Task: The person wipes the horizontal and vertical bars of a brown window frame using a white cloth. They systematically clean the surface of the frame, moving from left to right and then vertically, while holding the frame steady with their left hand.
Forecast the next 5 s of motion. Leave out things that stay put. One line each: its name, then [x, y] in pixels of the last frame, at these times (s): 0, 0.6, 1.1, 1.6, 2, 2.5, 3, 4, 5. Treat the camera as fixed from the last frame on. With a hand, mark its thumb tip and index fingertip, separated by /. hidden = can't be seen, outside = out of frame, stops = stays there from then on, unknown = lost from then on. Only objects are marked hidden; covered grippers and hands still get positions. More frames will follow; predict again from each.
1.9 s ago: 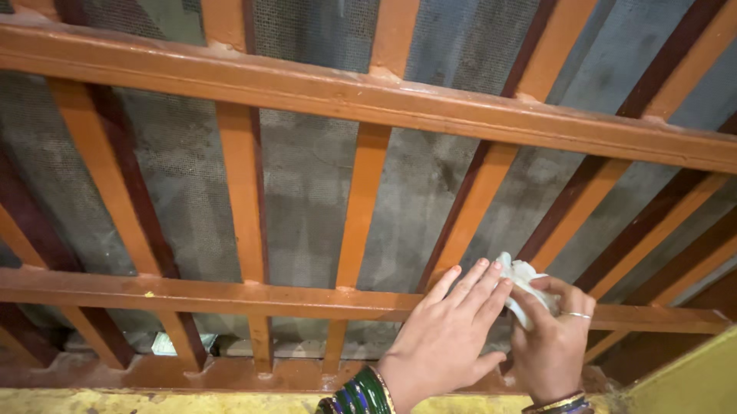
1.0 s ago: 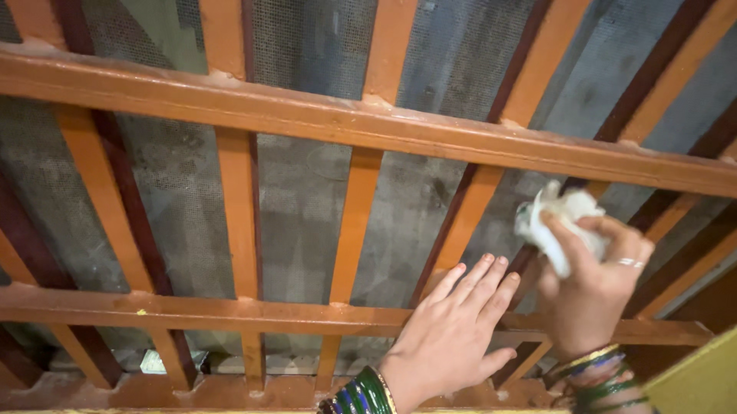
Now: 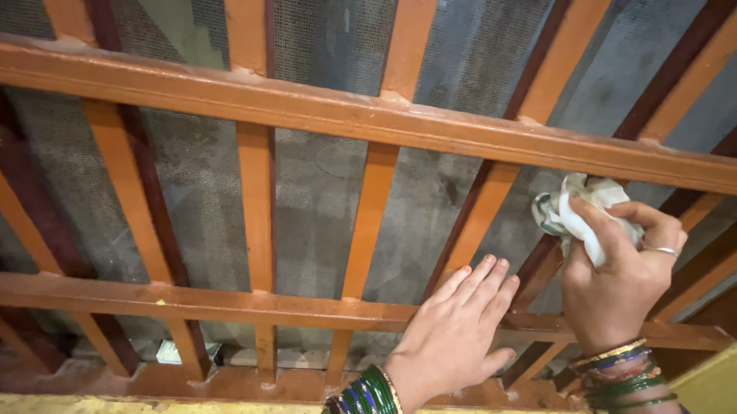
white cloth: [582, 212] [532, 289] [541, 327] [523, 316] [511, 307] [507, 303] [511, 309] [522, 308] [505, 313]
left hand: [511, 356]/[508, 275] [491, 371]/[492, 292] [460, 355]/[453, 277] [461, 362]/[448, 280] [473, 388]/[445, 278] [476, 389]/[442, 270] [479, 397]/[445, 274] [491, 404]/[463, 283] [477, 398]/[444, 283]
right hand: [581, 236]/[576, 210] [528, 323]/[526, 288] [477, 335]/[472, 297] [489, 334]/[482, 300] [494, 322]/[490, 300] [492, 321]/[489, 298] [493, 324]/[494, 302] [498, 323]/[502, 305] [507, 347]/[500, 315]

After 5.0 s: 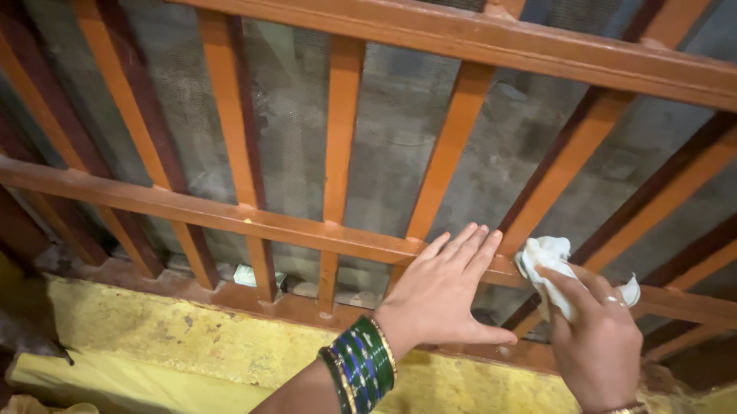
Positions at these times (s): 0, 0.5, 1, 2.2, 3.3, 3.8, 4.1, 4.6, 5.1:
white cloth: [553, 267] [503, 262] [483, 261] [469, 239] [540, 223] [588, 165] [539, 227] [489, 247] [498, 261]
left hand: [512, 343]/[489, 230] [450, 325]/[443, 226] [445, 327]/[444, 231] [442, 316]/[447, 232] [496, 304]/[503, 219] [511, 303]/[514, 216] [505, 307]/[509, 219] [449, 303]/[450, 226] [427, 302]/[419, 230]
right hand: [551, 301]/[547, 268] [492, 307]/[481, 257] [488, 302]/[476, 261] [467, 279]/[471, 243] [535, 254]/[528, 213] [576, 202]/[575, 160] [534, 267]/[528, 224] [479, 280]/[473, 244] [476, 285]/[469, 248]

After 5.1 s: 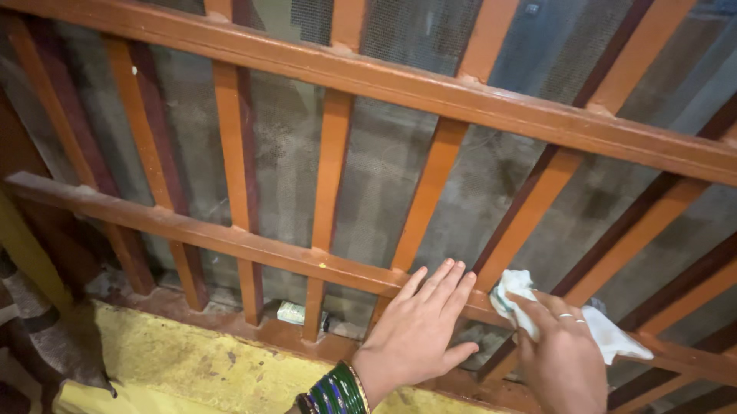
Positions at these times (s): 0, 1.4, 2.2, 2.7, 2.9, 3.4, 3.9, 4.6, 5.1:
white cloth: [541, 308] [518, 243] [531, 249] [504, 285] [500, 287] [485, 300] [479, 302] [481, 314] [486, 320]
left hand: [475, 347]/[466, 273] [489, 336]/[479, 255] [500, 328]/[495, 245] [473, 356]/[471, 283] [464, 355]/[462, 287] [421, 338]/[405, 262] [403, 341]/[384, 266] [408, 364]/[389, 274] [418, 368]/[395, 274]
right hand: [518, 331]/[512, 293] [516, 276]/[505, 237] [525, 286]/[516, 244] [495, 308]/[482, 279] [496, 317]/[482, 279] [441, 310]/[432, 271] [441, 319]/[435, 281] [430, 321]/[425, 289] [433, 329]/[429, 292]

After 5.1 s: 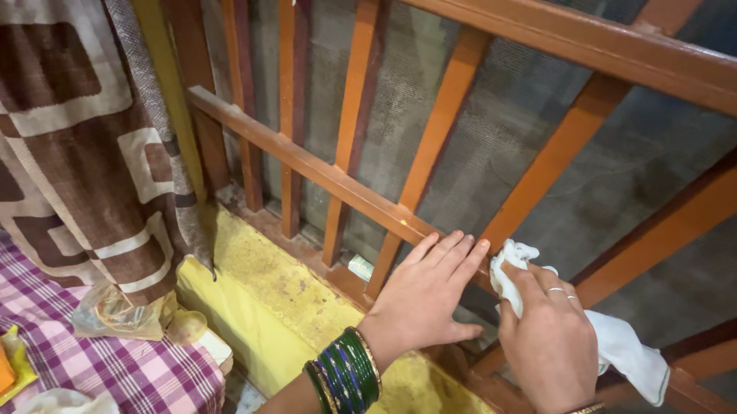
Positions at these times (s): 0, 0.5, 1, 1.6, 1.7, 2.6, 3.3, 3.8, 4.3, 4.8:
white cloth: [564, 310] [566, 309] [548, 291] [539, 283] [541, 282] [497, 241] [546, 123] [495, 200] [486, 187] [503, 176]
left hand: [477, 334]/[479, 239] [480, 331]/[484, 239] [465, 315]/[472, 232] [451, 319]/[469, 225] [452, 320]/[469, 224] [442, 286]/[452, 213] [472, 240]/[471, 153] [450, 254]/[448, 174] [440, 258]/[438, 184] [439, 261]/[438, 190]
right hand: [504, 303]/[509, 267] [504, 292]/[513, 264] [497, 287]/[503, 255] [493, 280]/[500, 248] [492, 278]/[498, 249] [472, 263]/[474, 211] [542, 155]/[541, 107] [492, 233]/[483, 180] [486, 219]/[489, 175] [500, 207]/[483, 160]

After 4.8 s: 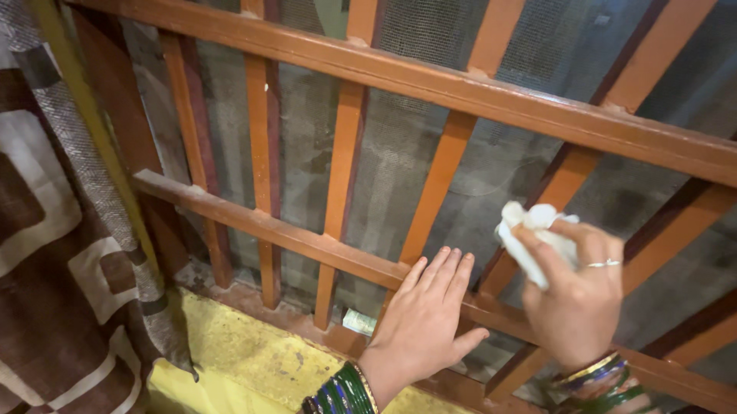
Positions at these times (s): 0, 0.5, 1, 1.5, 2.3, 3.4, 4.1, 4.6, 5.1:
white cloth: [538, 238] [514, 293] [533, 313] [565, 328] [551, 321] [476, 301] [482, 305] [468, 298] [453, 283]
left hand: [485, 333]/[464, 256] [478, 350]/[462, 261] [479, 360]/[465, 265] [483, 365]/[474, 268] [476, 377]/[464, 277] [424, 362]/[407, 272] [426, 371]/[407, 273] [431, 375]/[404, 271] [432, 352]/[394, 264]
right hand: [538, 268]/[517, 226] [502, 313]/[492, 279] [512, 337]/[508, 301] [517, 331]/[516, 298] [530, 351]/[524, 314] [453, 326]/[443, 286] [467, 323]/[457, 285] [449, 319]/[434, 281] [441, 312]/[430, 272]

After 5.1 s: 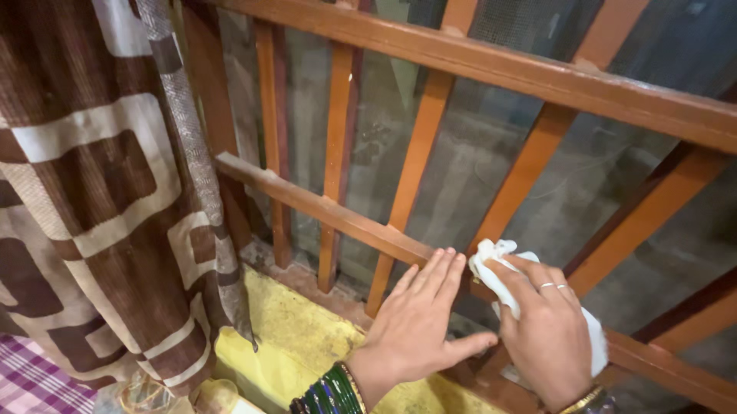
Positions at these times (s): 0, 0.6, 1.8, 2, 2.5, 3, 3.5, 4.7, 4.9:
white cloth: [516, 276] [507, 247] [513, 249] [510, 259] [503, 268] [498, 289] [480, 285] [436, 275] [430, 273]
left hand: [489, 341]/[454, 252] [480, 316]/[451, 238] [462, 305]/[434, 231] [458, 311]/[431, 240] [446, 318]/[424, 248] [422, 316]/[398, 239] [415, 314]/[389, 237] [394, 323]/[357, 244] [389, 318]/[356, 245]
right hand: [500, 304]/[492, 263] [502, 269]/[483, 226] [504, 270]/[482, 225] [499, 282]/[478, 240] [493, 287]/[474, 250] [442, 283]/[426, 253] [449, 298]/[438, 260] [419, 289]/[402, 253] [405, 285]/[385, 253]

